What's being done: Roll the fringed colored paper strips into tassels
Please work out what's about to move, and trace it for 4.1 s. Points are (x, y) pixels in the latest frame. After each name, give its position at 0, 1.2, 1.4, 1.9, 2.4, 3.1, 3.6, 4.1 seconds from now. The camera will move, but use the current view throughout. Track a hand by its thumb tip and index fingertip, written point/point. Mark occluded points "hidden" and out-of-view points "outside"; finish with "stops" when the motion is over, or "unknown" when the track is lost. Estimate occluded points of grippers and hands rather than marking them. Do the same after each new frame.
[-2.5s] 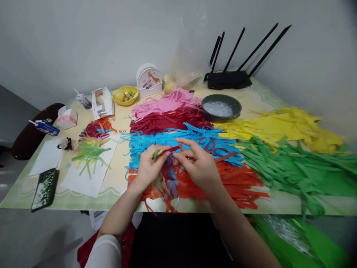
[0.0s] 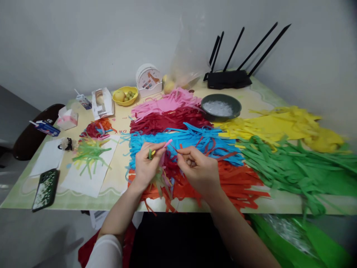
red needle with white string: (176, 151) (177, 151) (177, 150) (171, 151) (168, 151) (172, 151) (172, 150) (173, 154)
left hand: (164, 149)/(166, 145) (169, 155)/(175, 151) (171, 159)/(179, 155) (169, 153)/(174, 155) (172, 155)/(170, 162) (163, 148)/(165, 145) (166, 151)/(168, 147) (168, 152)/(169, 149)
right hand: (179, 156)/(177, 157) (179, 153)/(176, 151) (176, 154)/(174, 151) (177, 151)/(172, 150) (170, 152)/(166, 151) (176, 155)/(170, 155) (173, 155)/(170, 148) (173, 158)/(169, 139)

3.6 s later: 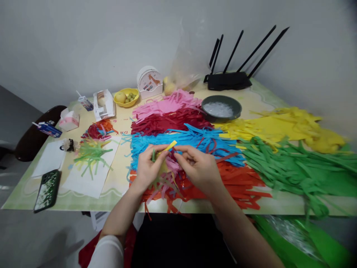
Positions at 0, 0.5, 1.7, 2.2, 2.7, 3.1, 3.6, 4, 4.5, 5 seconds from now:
multicolored paper tassel bunch: (166, 176) (168, 176) (165, 173) (167, 173) (167, 173) (170, 179) (157, 179) stops
red needle with white string: (173, 150) (174, 154) (184, 143) (179, 151) (179, 150) (178, 152) (206, 143) (189, 150) (191, 152) (192, 148)
left hand: (167, 152)/(169, 147) (169, 153)/(171, 149) (165, 151)/(167, 147) (165, 150)/(167, 144) (165, 150)/(168, 144) (173, 159)/(178, 156) (128, 164)/(130, 156) (102, 152)/(105, 140) (107, 140)/(110, 138) (108, 134)/(109, 133)
right hand: (175, 155)/(172, 149) (174, 158)/(170, 140) (183, 149)/(178, 145) (181, 156)/(177, 158) (181, 155)/(178, 158) (178, 154)/(176, 147) (199, 146)/(207, 146) (183, 152)/(188, 151) (184, 152)/(190, 152) (186, 149)/(190, 150)

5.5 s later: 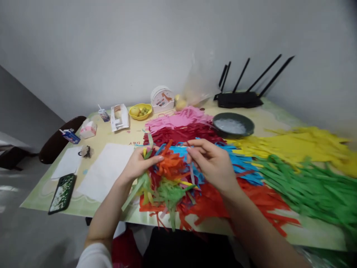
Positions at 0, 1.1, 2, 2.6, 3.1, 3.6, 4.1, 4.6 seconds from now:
multicolored paper tassel bunch: (157, 171) (185, 181) (183, 185) (181, 186) (183, 186) (183, 187) (180, 190) (181, 185)
red needle with white string: (188, 147) (198, 158) (209, 158) (194, 164) (191, 164) (218, 153) (184, 158) (198, 154)
left hand: (164, 156)/(159, 156) (187, 161)/(188, 158) (184, 158)/(186, 161) (183, 162)/(184, 157) (180, 165)/(184, 167) (190, 169)/(191, 167) (191, 168)/(187, 176) (182, 158)/(179, 155)
right hand: (187, 150)/(184, 148) (200, 165)/(194, 157) (209, 160)/(208, 161) (195, 167)/(193, 171) (194, 166)/(193, 163) (220, 150)/(221, 153) (186, 161)/(182, 160) (197, 157)/(194, 158)

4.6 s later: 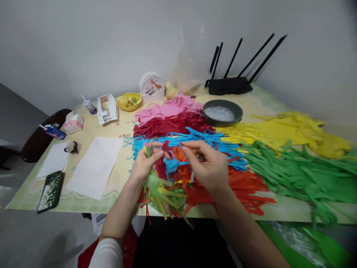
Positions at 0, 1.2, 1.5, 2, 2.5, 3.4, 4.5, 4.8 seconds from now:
red needle with white string: (182, 146) (174, 156) (175, 160) (235, 138) (171, 149) (174, 153) (173, 155) (184, 147)
left hand: (166, 151)/(164, 148) (174, 158)/(172, 158) (175, 161)/(176, 167) (168, 153)/(172, 154) (170, 157)/(171, 165) (163, 151)/(165, 149) (168, 157)/(170, 155) (173, 162)/(176, 160)
right hand: (181, 149)/(179, 150) (176, 157)/(173, 149) (174, 162)/(168, 152) (230, 132)/(235, 134) (171, 152)/(168, 153) (176, 157)/(175, 161) (174, 157)/(171, 141) (186, 145)/(187, 148)

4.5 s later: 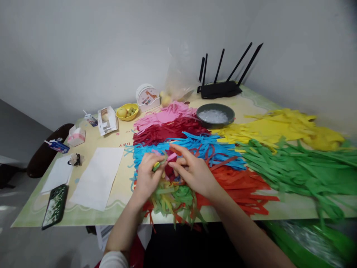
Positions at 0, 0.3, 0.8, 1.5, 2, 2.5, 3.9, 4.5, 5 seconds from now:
multicolored paper tassel bunch: (167, 184) (167, 185) (163, 192) (165, 185) (167, 184) (168, 184) (164, 182) stops
red needle with white string: (170, 160) (179, 152) (158, 160) (171, 156) (174, 157) (187, 148) (168, 156) (170, 157) (171, 157)
left hand: (166, 162)/(168, 160) (171, 167)/(174, 164) (170, 164)/(170, 173) (158, 159)/(162, 157) (158, 167)/(168, 157) (165, 166)/(170, 164) (157, 161)/(159, 156) stops
right hand: (171, 162)/(168, 148) (181, 150)/(183, 153) (160, 162)/(157, 164) (175, 162)/(171, 162) (172, 158)/(175, 155) (185, 144)/(190, 146) (172, 165)/(163, 158) (174, 165)/(165, 158) (176, 164)/(166, 158)

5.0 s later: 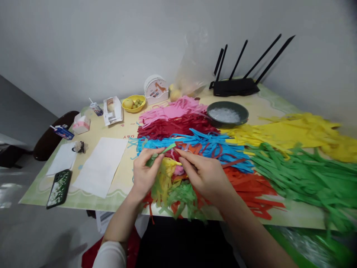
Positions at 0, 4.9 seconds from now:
multicolored paper tassel bunch: (168, 176) (113, 253)
red needle with white string: (177, 152) (213, 233)
left hand: (162, 155)/(165, 149) (113, 245)/(109, 255)
right hand: (182, 159)/(172, 152) (270, 144)/(269, 142)

